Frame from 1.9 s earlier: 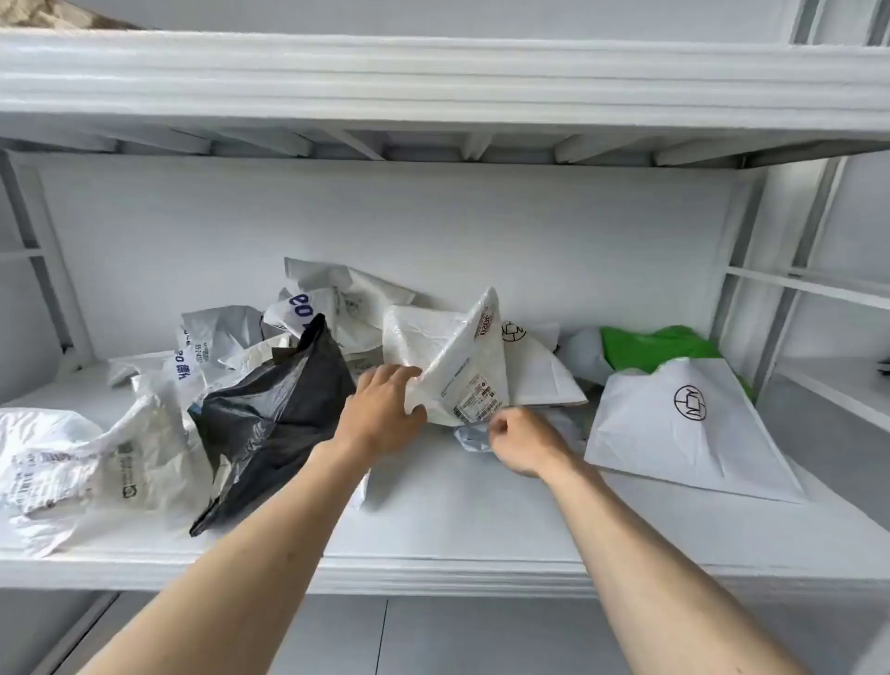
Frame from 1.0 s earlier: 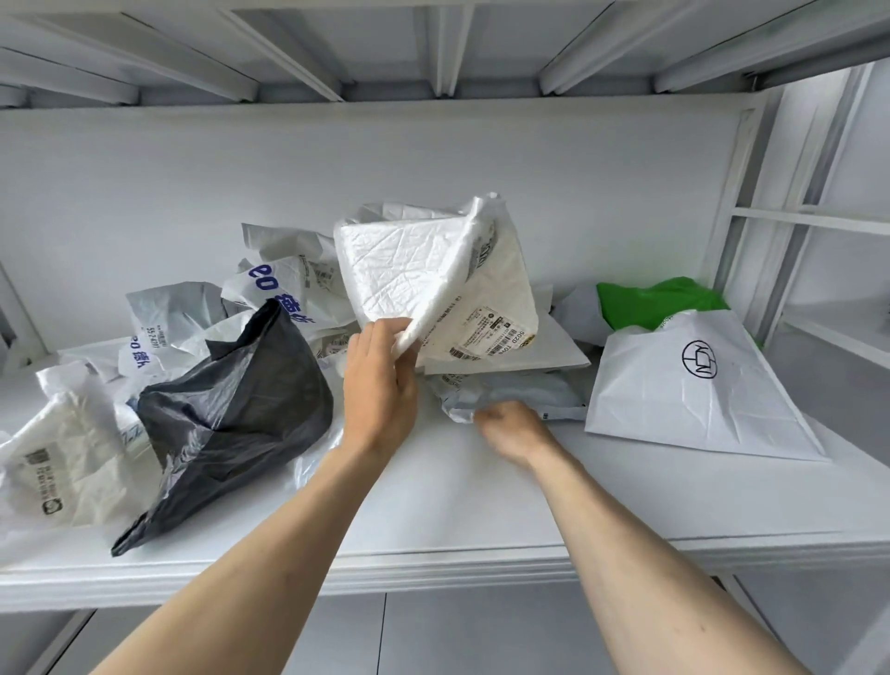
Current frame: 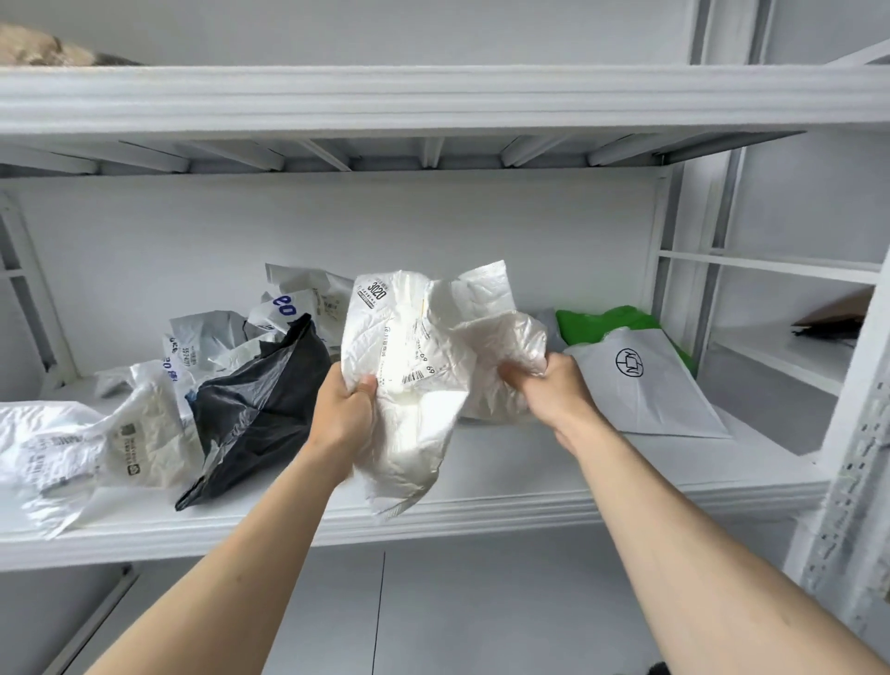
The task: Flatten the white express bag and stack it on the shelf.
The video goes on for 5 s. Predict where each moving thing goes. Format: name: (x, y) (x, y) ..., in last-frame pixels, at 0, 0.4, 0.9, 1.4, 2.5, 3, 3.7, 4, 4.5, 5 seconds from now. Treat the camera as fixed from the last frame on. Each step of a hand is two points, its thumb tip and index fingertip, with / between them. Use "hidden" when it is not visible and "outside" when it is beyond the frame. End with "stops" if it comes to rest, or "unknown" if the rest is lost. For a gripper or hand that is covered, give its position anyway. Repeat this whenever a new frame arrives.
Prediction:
large white padded mailer marked 3020: (431, 369) (454, 441) (475, 522) (455, 515) (449, 517) (473, 535) (465, 528) (463, 502) (457, 483) (448, 485)
left hand: (367, 373)/(367, 362) (366, 416)/(351, 393) (439, 427)/(423, 418) (427, 411)/(423, 390) (437, 401)/(423, 383) (475, 457)/(468, 444) (469, 438)/(452, 422) (466, 422)/(449, 405) (451, 405)/(438, 393) (449, 399)/(438, 387)
right hand: (498, 366)/(505, 367) (573, 424)/(565, 397) (536, 410)/(520, 387) (521, 418)/(505, 404) (461, 463)/(464, 435) (488, 428)/(488, 406) (464, 427)/(467, 408) (462, 413)/(464, 396) (462, 405)/(472, 390) (459, 399)/(468, 383)

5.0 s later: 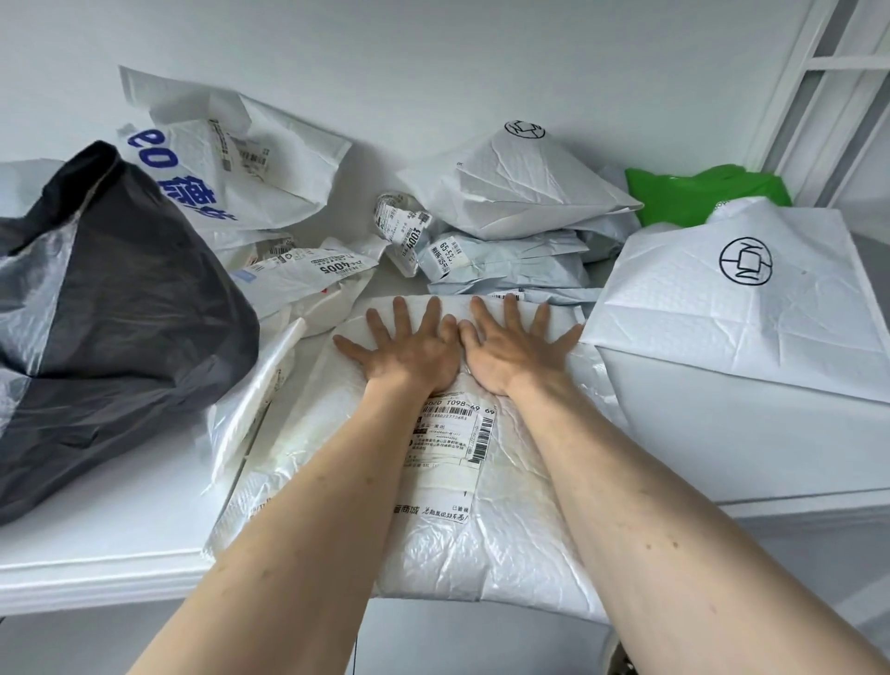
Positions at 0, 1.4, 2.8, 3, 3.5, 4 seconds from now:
large white padded mailer marked 3020: (448, 445) (452, 454) (447, 461) (450, 465) (498, 479) (496, 475)
white round-logo mailer marked 4009: (744, 295) (744, 295) (744, 295) (744, 295) (768, 295) (788, 307)
left hand: (449, 319)/(431, 295) (418, 310)/(415, 298) (455, 337)/(444, 313) (454, 343)/(445, 320) (494, 408)/(472, 357) (498, 395)/(469, 351)
right hand: (466, 319)/(478, 291) (476, 318)/(488, 292) (472, 335)/(488, 309) (472, 343)/(483, 321) (584, 354)/(578, 345) (674, 367)/(650, 349)

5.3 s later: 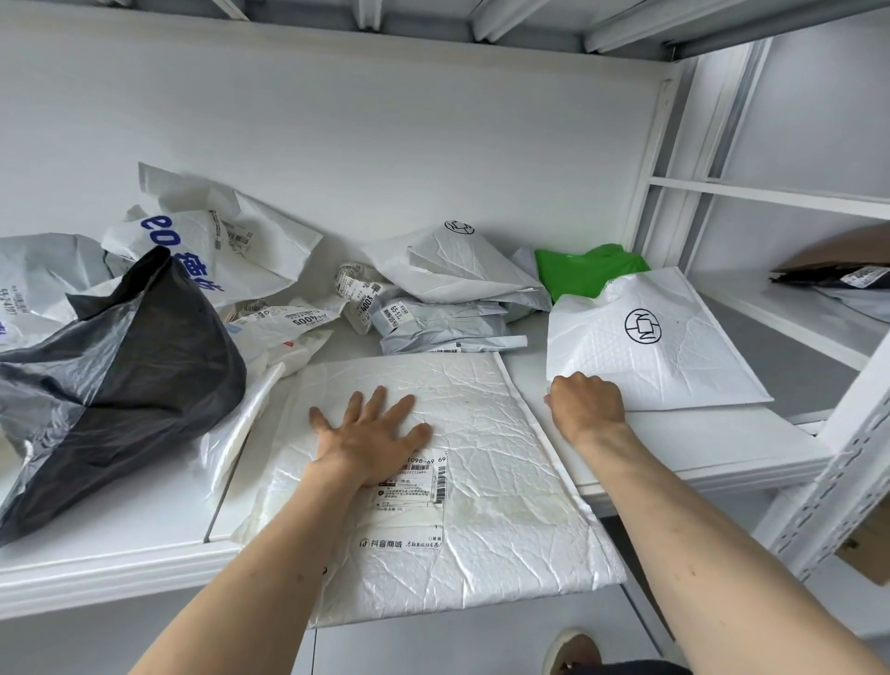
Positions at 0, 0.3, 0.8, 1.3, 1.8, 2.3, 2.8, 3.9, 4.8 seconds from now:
white round-logo mailer marked 4009: (647, 348) (647, 346) (643, 349) (455, 396) (419, 356) (526, 435) (428, 390) (419, 467) (410, 489)
left hand: (431, 424)/(413, 392) (430, 424)/(413, 391) (429, 425)/(412, 391) (325, 351)/(401, 381) (364, 353)/(344, 308) (401, 288)/(403, 295) (287, 268)/(291, 266) (366, 397)/(355, 365) (402, 406)/(404, 376)
right hand: (563, 391)/(563, 388) (562, 391)/(570, 391) (575, 373)/(571, 386) (395, 471)/(399, 484) (462, 367)/(448, 390) (516, 164)/(522, 199) (578, 241)/(467, 314) (490, 474)/(493, 436) (414, 403)/(417, 371)

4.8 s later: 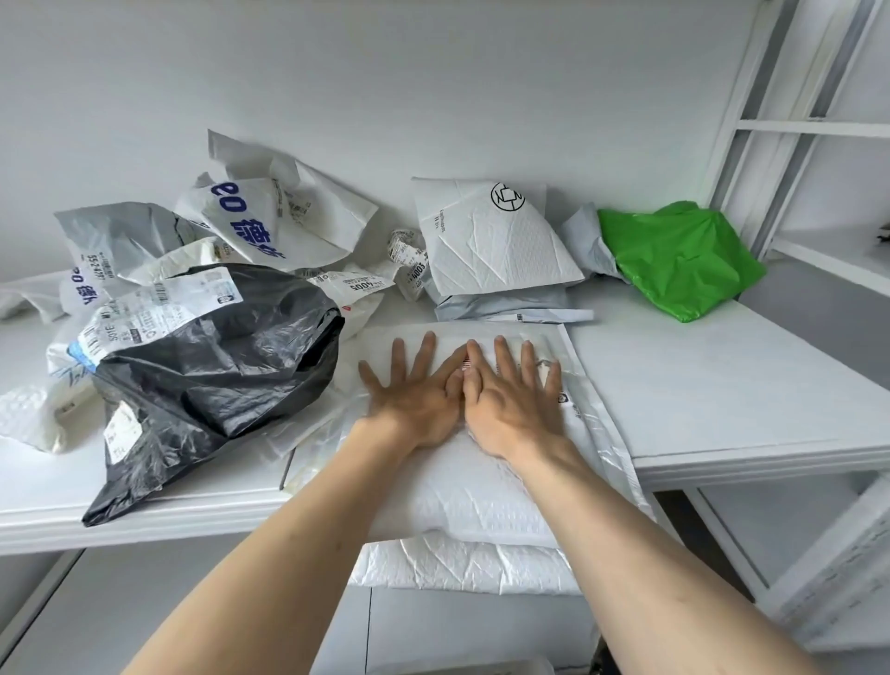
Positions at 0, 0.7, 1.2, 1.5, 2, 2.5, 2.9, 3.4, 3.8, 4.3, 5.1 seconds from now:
large white padded mailer marked 3020: (466, 564) (466, 564) (466, 564) (466, 564) (466, 564) (466, 564) (466, 564) (466, 564) (466, 564) (481, 533) (498, 536)
white round-logo mailer marked 4009: (466, 452) (464, 459) (465, 460) (464, 459) (469, 438) (498, 424) (481, 415) (477, 406) (470, 404) (487, 410) (485, 406)
white round-logo mailer marked 4003: (489, 239) (489, 239) (489, 239) (489, 239) (489, 239) (489, 239) (489, 239) (489, 239) (489, 237) (519, 216) (528, 223)
black plastic courier bag: (206, 369) (206, 369) (206, 369) (206, 369) (206, 369) (112, 393) (123, 411) stops
left hand: (460, 370)/(461, 340) (459, 381)/(462, 353) (459, 383)/(462, 359) (456, 385)/(461, 360) (444, 407)/(450, 372) (306, 407)/(326, 400) (386, 372)/(386, 350) (431, 390)/(430, 365) (429, 387)/(433, 365) (423, 391)/(438, 375) (430, 392)/(421, 384)
right hand: (472, 367)/(474, 336) (472, 381)/(473, 350) (472, 384)/(473, 358) (474, 386)/(472, 365) (487, 377)/(484, 354) (354, 433)/(365, 401) (390, 375)/(402, 341) (464, 308)/(468, 267) (457, 292)/(463, 287) (492, 272)/(505, 259) (517, 308)/(522, 280)

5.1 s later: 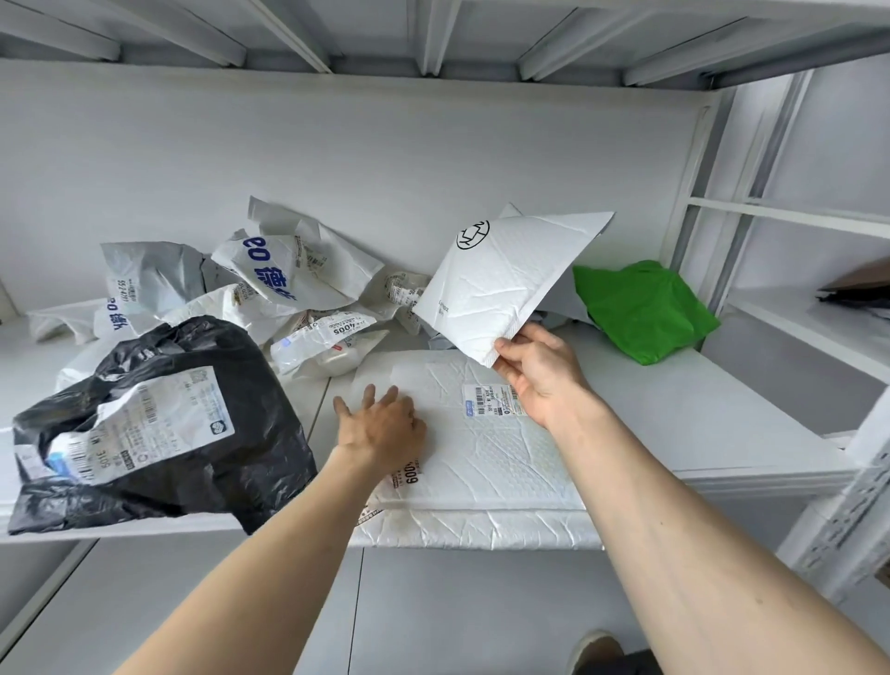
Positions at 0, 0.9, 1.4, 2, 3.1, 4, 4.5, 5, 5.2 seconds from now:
large white padded mailer marked 3020: (466, 526) (489, 532) (487, 544) (488, 479) (452, 490) stops
white round-logo mailer marked 4009: (466, 429) (466, 434) (456, 445) (464, 402) (450, 472) stops
white round-logo mailer marked 4003: (503, 278) (505, 287) (491, 261) (470, 268) (487, 389) (461, 399) (471, 412) (468, 420) (468, 419)
left hand: (419, 414)/(412, 408) (490, 490)/(485, 451) (438, 508)/(477, 465) (494, 476)/(505, 434) (443, 454)/(439, 428) (412, 413)/(389, 386) (463, 366)/(459, 346) (452, 387)/(453, 360) (451, 389)/(452, 362)
right hand: (491, 347)/(495, 324) (501, 363)/(506, 341) (502, 353)/(499, 330) (556, 359)/(533, 325) (472, 339)/(475, 313) (442, 366)/(465, 343) (444, 397)/(464, 355) (457, 409)/(459, 361) (461, 409)/(460, 363)

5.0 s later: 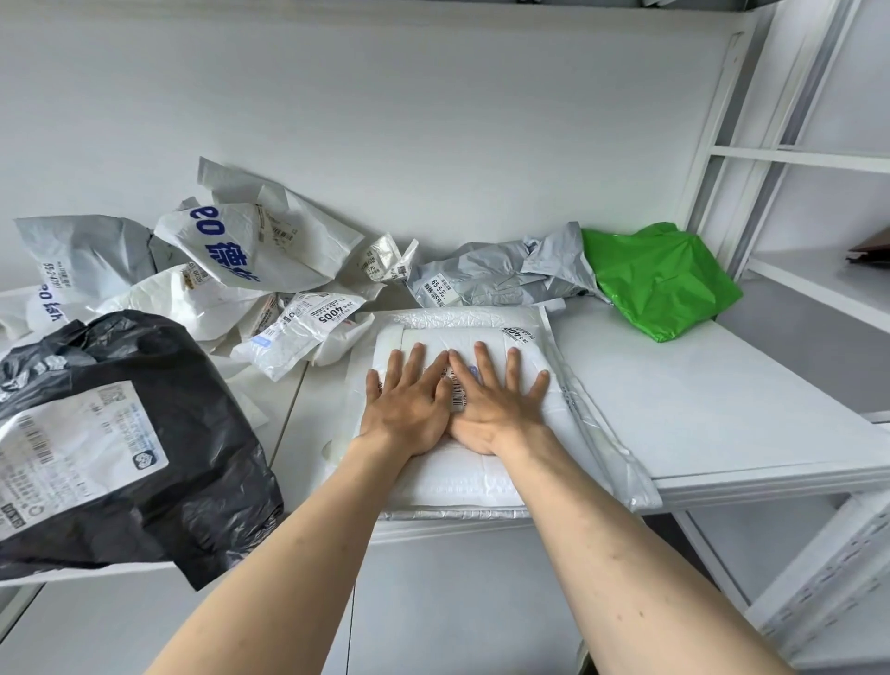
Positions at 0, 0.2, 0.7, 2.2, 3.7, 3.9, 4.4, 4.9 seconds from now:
white mailer with blue lettering: (260, 232) (260, 232) (260, 232) (260, 232) (245, 219) (288, 215) (473, 240) (491, 322)
left hand: (445, 379)/(445, 347) (445, 382)/(445, 349) (444, 378)/(447, 366) (448, 377)/(447, 358) (267, 192)/(270, 173) (312, 163)/(317, 146) (476, 342)/(488, 328) (373, 252)/(417, 295)
right hand: (452, 404)/(453, 347) (457, 404)/(454, 350) (453, 400)/(453, 363) (464, 377)/(472, 359) (385, 310)/(389, 290) (411, 263)/(415, 288) (516, 285)/(500, 288) (553, 331)/(551, 334)

